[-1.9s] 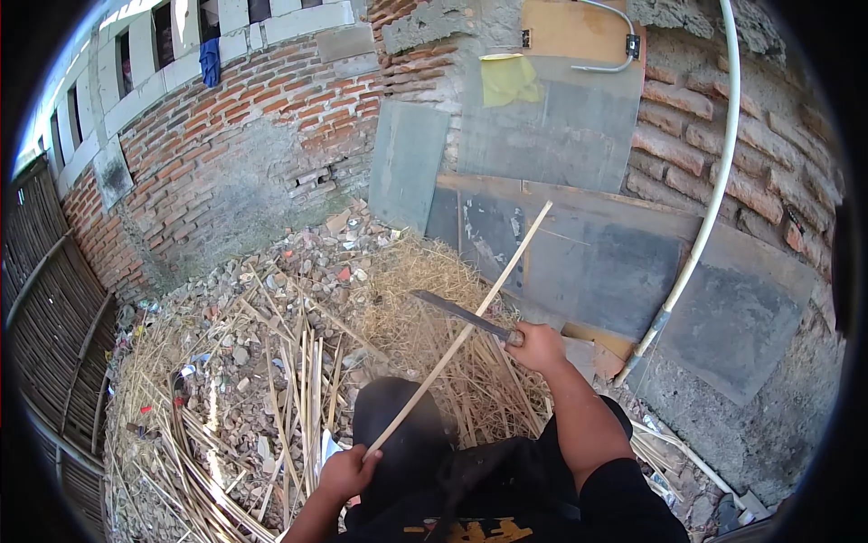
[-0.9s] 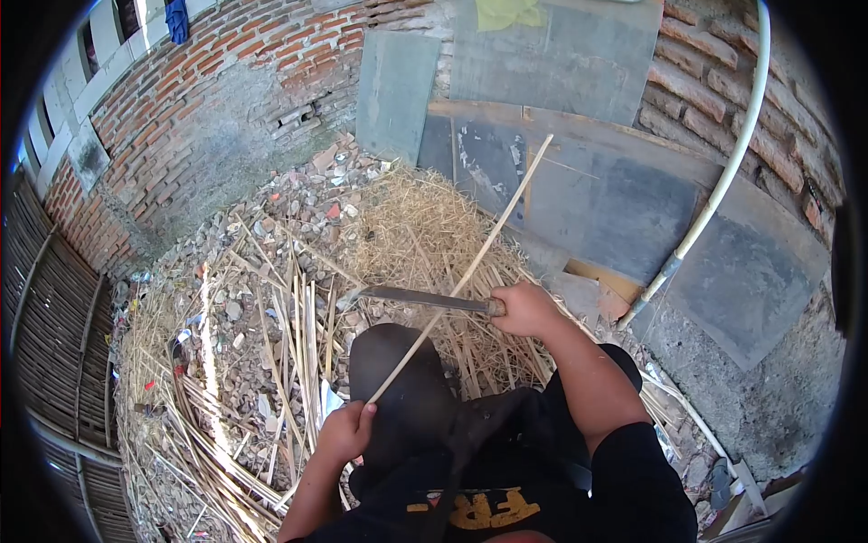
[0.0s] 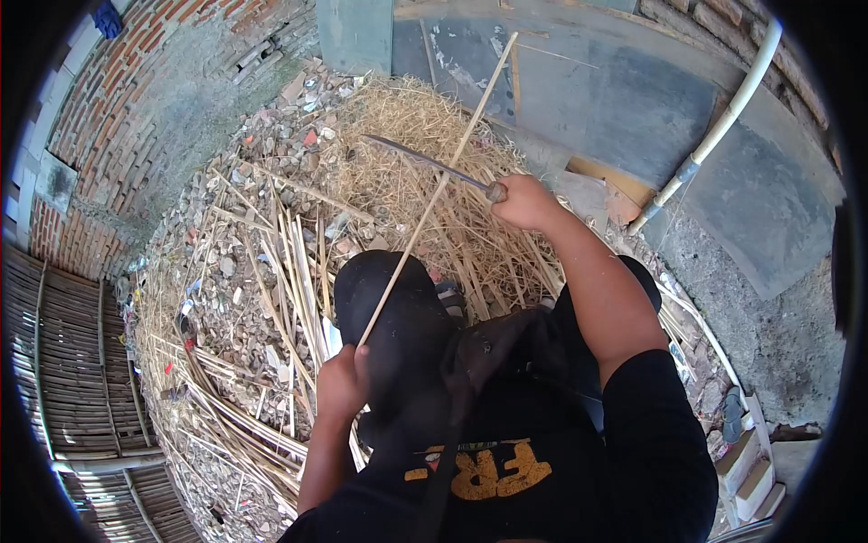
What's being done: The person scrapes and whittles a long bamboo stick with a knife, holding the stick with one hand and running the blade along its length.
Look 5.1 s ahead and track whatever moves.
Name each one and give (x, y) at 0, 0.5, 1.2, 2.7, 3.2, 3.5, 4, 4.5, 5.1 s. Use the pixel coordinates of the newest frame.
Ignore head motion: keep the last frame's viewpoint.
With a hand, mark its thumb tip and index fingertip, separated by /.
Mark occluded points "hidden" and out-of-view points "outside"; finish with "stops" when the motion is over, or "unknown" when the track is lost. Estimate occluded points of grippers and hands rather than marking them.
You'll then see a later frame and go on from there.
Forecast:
long knife with wooden handle: (439, 166) (406, 233) (421, 195) (418, 193) (419, 193) (414, 211) (414, 221) (417, 217) (409, 244)
right hand: (496, 209)/(498, 198) (488, 242)/(484, 232) (492, 226)/(487, 217) (489, 230)/(489, 220) (487, 231)/(484, 220) (486, 236)/(488, 220) (493, 239)/(494, 226) (494, 240)/(494, 227) (489, 250)/(490, 242)

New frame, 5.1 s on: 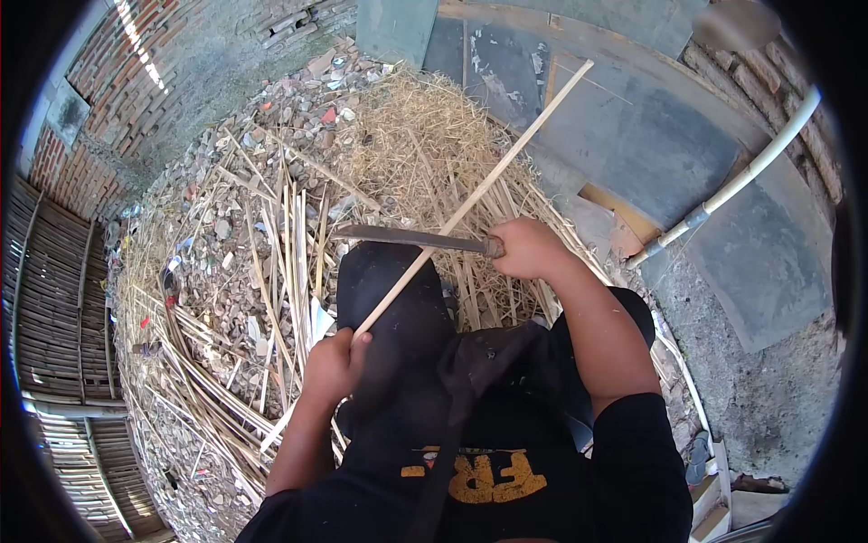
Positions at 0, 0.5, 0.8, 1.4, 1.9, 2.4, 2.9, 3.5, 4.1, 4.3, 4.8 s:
long knife with wooden handle: (423, 239) (465, 182) (444, 207) (428, 223) (434, 213) (469, 173) (507, 166) (439, 204) (487, 160) (445, 197) (441, 200)
right hand: (501, 259)/(503, 251) (515, 237)/(515, 225) (505, 241)/(508, 230) (500, 246)/(503, 235) (503, 249)/(506, 235) (515, 230)/(517, 221) (524, 211)/(528, 202) (499, 245)/(504, 238) (520, 216)/(524, 210) (508, 244)/(506, 234) (505, 241)/(503, 232)

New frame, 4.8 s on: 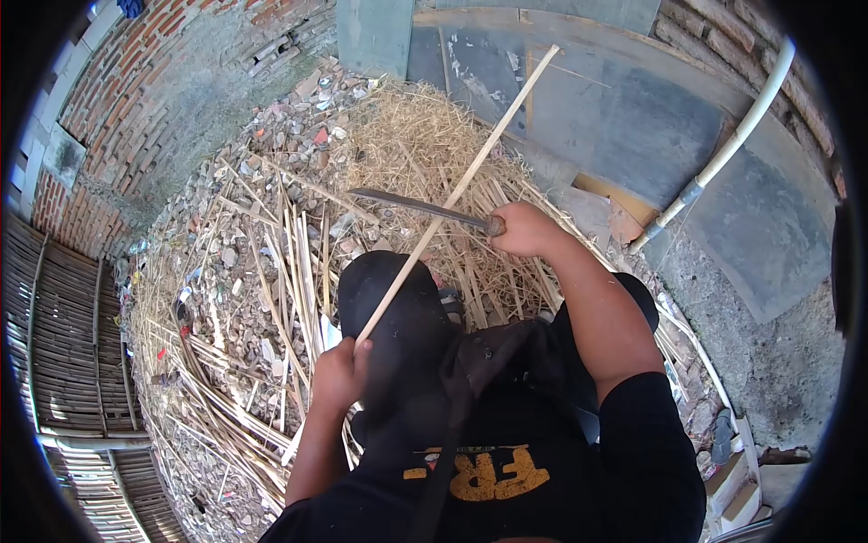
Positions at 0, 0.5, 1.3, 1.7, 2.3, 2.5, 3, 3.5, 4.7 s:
long knife with wooden handle: (430, 208) (431, 207) (455, 171) (416, 237) (417, 235) (414, 235) (423, 212) stops
right hand: (496, 241)/(494, 232) (498, 234)/(498, 224) (503, 219)/(506, 206) (493, 248)/(491, 235) (495, 251)/(492, 241) (491, 248)/(488, 236) (492, 244)/(491, 234) stops

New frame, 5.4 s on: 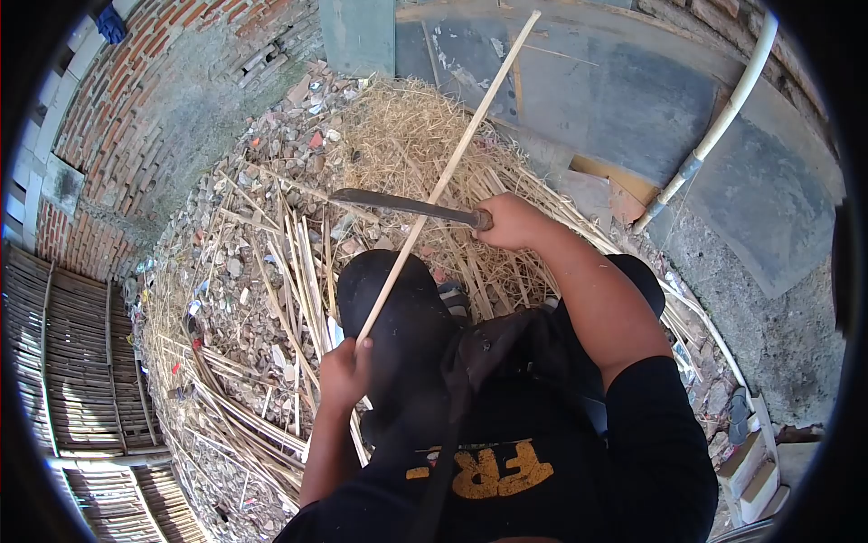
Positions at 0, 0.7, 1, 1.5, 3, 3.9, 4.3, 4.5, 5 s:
long knife with wooden handle: (414, 206) (413, 205) (414, 205) (412, 206) (415, 227) (403, 226) (455, 149) (415, 201) (445, 159)
right hand: (480, 235)/(485, 228) (477, 238)/(482, 230) (476, 238)/(481, 230) (475, 239)/(482, 231) (489, 237)/(489, 228) (487, 236)/(485, 228) (509, 197)/(505, 185) (491, 228)/(487, 216) (501, 207)/(501, 196)

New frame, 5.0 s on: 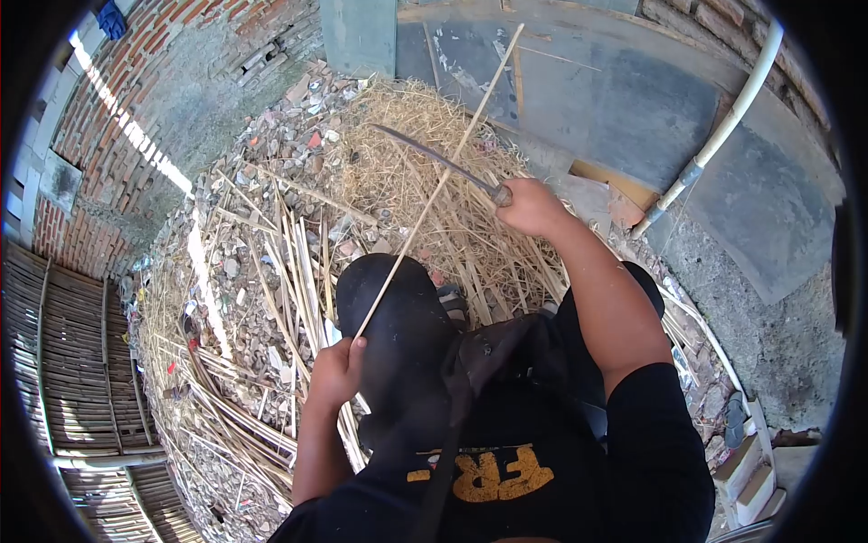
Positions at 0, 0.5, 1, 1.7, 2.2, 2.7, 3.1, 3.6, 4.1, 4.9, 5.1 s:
long thin bamboo stick: (435, 194) (439, 188) (439, 190) (447, 192) (452, 190) (447, 184) (447, 183) (441, 183) (437, 190) stops
long knife with wooden handle: (446, 163) (404, 246) (409, 249) (416, 254) (416, 255) (421, 253) (410, 251) (408, 249) (432, 195) (412, 246) (418, 213)
right hand: (502, 212)/(502, 201) (482, 253)/(479, 239) (468, 260)/(473, 248) (489, 265)/(487, 244) (498, 258)/(502, 240) (502, 256)/(498, 241) (490, 257)/(489, 243) (478, 260)/(477, 239) (499, 227)/(501, 217) (491, 255)/(490, 242) (492, 244)/(492, 236)

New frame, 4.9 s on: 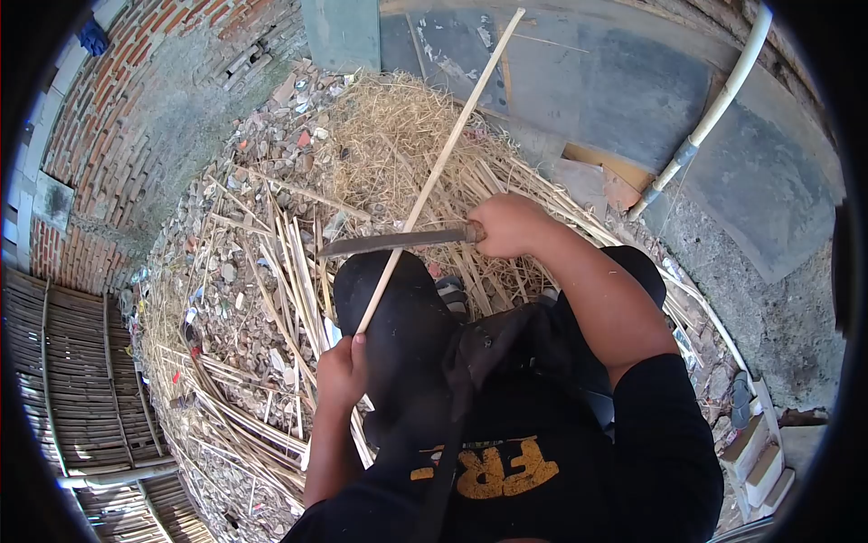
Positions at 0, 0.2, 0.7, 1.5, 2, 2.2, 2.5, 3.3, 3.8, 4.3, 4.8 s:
long knife with wooden handle: (404, 240) (409, 206) (412, 206) (405, 223) (406, 223) (405, 223) (404, 222) (401, 224) (419, 177) (395, 237) (403, 219)
right hand: (485, 245)/(484, 232) (486, 233)/(486, 225) (487, 234)/(484, 219) (480, 240)/(481, 228) (479, 243)/(479, 229) (478, 243)/(480, 230) (478, 244)/(479, 230) (483, 240)/(482, 229) (487, 218)/(489, 208) (475, 250)/(472, 235) (484, 238)/(483, 231)

